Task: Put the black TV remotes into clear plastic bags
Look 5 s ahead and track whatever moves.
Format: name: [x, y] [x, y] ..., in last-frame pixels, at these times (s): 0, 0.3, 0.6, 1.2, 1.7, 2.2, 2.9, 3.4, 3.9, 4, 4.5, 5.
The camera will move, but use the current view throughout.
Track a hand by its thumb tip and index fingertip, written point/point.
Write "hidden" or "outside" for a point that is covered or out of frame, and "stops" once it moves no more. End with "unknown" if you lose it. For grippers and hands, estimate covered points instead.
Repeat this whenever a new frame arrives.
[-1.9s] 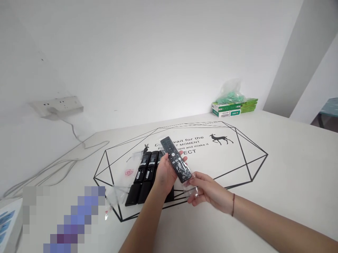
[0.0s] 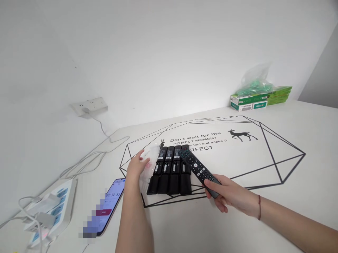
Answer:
black TV remote: [200, 171] [201, 172] [201, 172] [204, 161] [207, 159] [205, 160] [207, 159] [200, 152] [196, 159] [201, 162] [205, 165] [199, 159]
clear plastic bag: [147, 163] [149, 160] [149, 159] [144, 171] stops
black battery cover: hidden hidden hidden hidden hidden [213, 176] [213, 175] [207, 166] [221, 155] [224, 152] [221, 154] [218, 158]
left hand: [148, 157]/[144, 152] [151, 156]/[152, 154] [153, 161]/[155, 159] [184, 146]/[192, 152] [197, 152]/[200, 164] [194, 152]/[206, 164] [207, 157]/[211, 159] [200, 153]/[201, 148] [194, 153]/[191, 149] [199, 158]/[198, 155] [213, 179]/[212, 172] [210, 176]/[209, 171]
right hand: [203, 179]/[208, 190] [202, 178]/[208, 189] [203, 177]/[209, 189] [207, 172]/[206, 180] [214, 160]/[203, 175] [211, 165]/[209, 175] [209, 164]/[203, 170] [208, 164]/[204, 171] [222, 150]/[221, 161] [227, 147]/[226, 158] [223, 149]/[225, 160] [217, 160]/[217, 160]

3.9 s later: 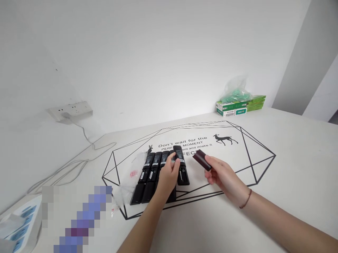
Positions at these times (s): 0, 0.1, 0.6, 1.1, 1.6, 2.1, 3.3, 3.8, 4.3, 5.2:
black TV remote: [181, 165] [185, 168] [189, 171] [184, 165] [181, 162] stops
black battery cover: [203, 160] [205, 157] [203, 159] [202, 163] [203, 171] [193, 189] hidden [181, 183] [181, 183] [183, 193]
left hand: [179, 159]/[177, 154] [184, 163]/[184, 160] [197, 184]/[197, 177] [195, 181]/[194, 176] [189, 174]/[187, 173] [181, 171]/[186, 169] [210, 190]/[212, 177] [222, 212]/[223, 192] [219, 208]/[221, 192] [188, 169]/[190, 176]
right hand: [203, 156]/[203, 166] [207, 152]/[207, 163] [205, 154]/[207, 165] [201, 165]/[201, 165] [205, 172]/[203, 167] [195, 201]/[193, 192] [193, 197]/[186, 195] [192, 215]/[191, 214] [191, 222]/[193, 225] [192, 205]/[189, 203]

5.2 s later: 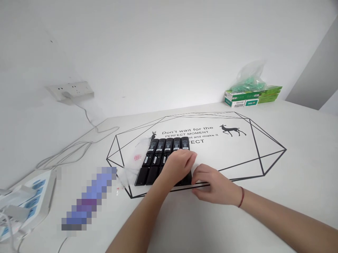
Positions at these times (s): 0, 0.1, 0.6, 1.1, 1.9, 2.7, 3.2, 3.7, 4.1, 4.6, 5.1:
black TV remote: [185, 148] [185, 148] [185, 152] [192, 154] [192, 155] [191, 158] [190, 157] [190, 156] [190, 157] [195, 157] [196, 149]
black battery cover: [186, 179] [186, 175] [186, 176] [195, 184] [195, 186] [198, 176] [196, 166] [196, 165] [195, 166] [202, 166] hidden
left hand: [194, 156]/[194, 163] [187, 150]/[187, 158] [178, 148]/[178, 157] [189, 159]/[193, 158] [187, 159]/[194, 156] [187, 159]/[194, 153] [187, 160]/[194, 156] [198, 172]/[196, 158] [197, 173]/[197, 157] [183, 158]/[191, 150] [188, 153]/[191, 155]
right hand: [196, 190]/[193, 189] [196, 188]/[192, 182] [190, 189]/[184, 170] [200, 196]/[193, 182] [200, 198]/[199, 193] [201, 186]/[192, 174] [199, 175]/[191, 164] [198, 173]/[194, 157] [197, 172]/[193, 158] [196, 171]/[194, 168] [205, 150]/[202, 151]

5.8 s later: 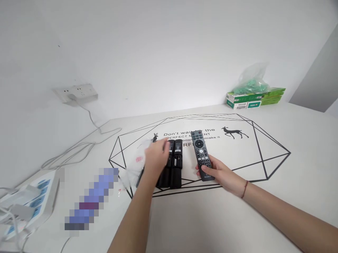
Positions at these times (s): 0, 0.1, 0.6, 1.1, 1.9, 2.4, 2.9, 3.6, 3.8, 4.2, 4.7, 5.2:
black TV remote: [202, 155] [202, 156] [201, 157] [200, 163] [196, 168] [192, 165] [197, 164] [185, 149] [188, 147] [192, 143] [190, 142] [189, 142]
clear plastic bag: [135, 165] [135, 165] [138, 166] [158, 148] [158, 148] [168, 147] [194, 157] [190, 152] [193, 151] [195, 147] stops
left hand: [168, 144]/[170, 141] [148, 146]/[147, 143] [139, 152]/[137, 154] [153, 139]/[148, 135] [148, 139]/[141, 136] [158, 137]/[152, 134] [191, 150]/[185, 140] [189, 149]/[190, 146] [196, 153]/[196, 150] [203, 161]/[201, 153] [202, 161]/[201, 153] [198, 156]/[199, 151]
right hand: [201, 166]/[199, 163] [200, 166]/[200, 164] [200, 168]/[199, 165] [202, 175]/[201, 172] [202, 181]/[200, 178] [201, 180]/[200, 179] [201, 163]/[198, 162] [198, 166]/[198, 155] [199, 166]/[199, 155] [201, 162]/[199, 152] [204, 160]/[199, 149] [210, 158]/[200, 158]

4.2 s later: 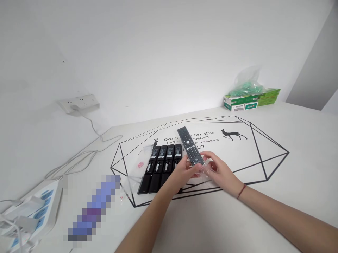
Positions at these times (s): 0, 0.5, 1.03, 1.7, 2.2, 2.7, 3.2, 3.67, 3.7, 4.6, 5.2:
black TV remote: [191, 147] [189, 146] [188, 145] [188, 143] [198, 150] [214, 166] [214, 171] [218, 190] stops
clear plastic bag: [192, 151] [191, 151] [192, 150] [190, 147] [198, 153] [213, 165] [214, 171] [217, 188] stops
left hand: [202, 164]/[200, 156] [201, 165]/[200, 156] [197, 160]/[198, 155] [201, 164]/[201, 156] [201, 170]/[208, 161] [196, 161]/[199, 150] [201, 166]/[202, 160] [199, 156]/[195, 159] [199, 156]/[195, 160] [199, 158]/[198, 166] [205, 164]/[195, 166]
right hand: [200, 165]/[198, 155] [203, 163]/[198, 153] [208, 161]/[199, 161] [212, 171]/[207, 171] [210, 168]/[198, 157] [211, 161]/[214, 167] [219, 159]/[211, 142] [227, 163]/[205, 149] [226, 162]/[204, 149] [213, 156]/[206, 160] [208, 163]/[203, 157]

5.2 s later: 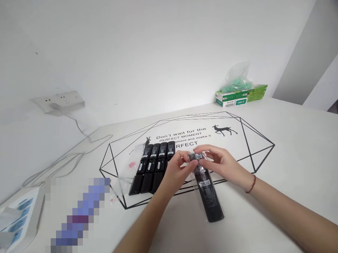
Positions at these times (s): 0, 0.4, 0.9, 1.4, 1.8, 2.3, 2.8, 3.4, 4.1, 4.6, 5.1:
black TV remote: [206, 187] [204, 182] [200, 155] [192, 144] [222, 121] [248, 124] [249, 125] [255, 127] stops
clear plastic bag: [205, 186] [203, 181] [200, 155] [192, 145] [222, 122] [248, 124] [249, 125] [255, 127] stops
black TV remote: [171, 152] [171, 152] [171, 152] [171, 152] [171, 152] [171, 152] [171, 152] [165, 159] [184, 158] [180, 144] [187, 146]
black battery cover: [168, 177] [168, 177] [168, 177] [168, 177] [168, 177] [168, 177] [168, 177] [169, 183] [200, 182] [205, 170] [198, 159]
left hand: [196, 162]/[187, 164] [194, 159]/[186, 151] [189, 154]/[204, 164] [198, 161]/[194, 150] [190, 158]/[191, 153] [189, 160]/[192, 160] [158, 149]/[162, 147] [158, 150]/[162, 151] [188, 158]/[180, 160] [182, 144]/[179, 144] [181, 147]/[192, 145]
right hand: [199, 161]/[195, 155] [196, 176]/[190, 164] [210, 160]/[197, 168] [199, 153]/[198, 150] [227, 126]/[222, 133] [253, 127]/[257, 125] [258, 124]/[256, 123] [167, 194]/[167, 177] [201, 190]/[198, 188] [205, 173]/[204, 172] [197, 165]/[194, 159]

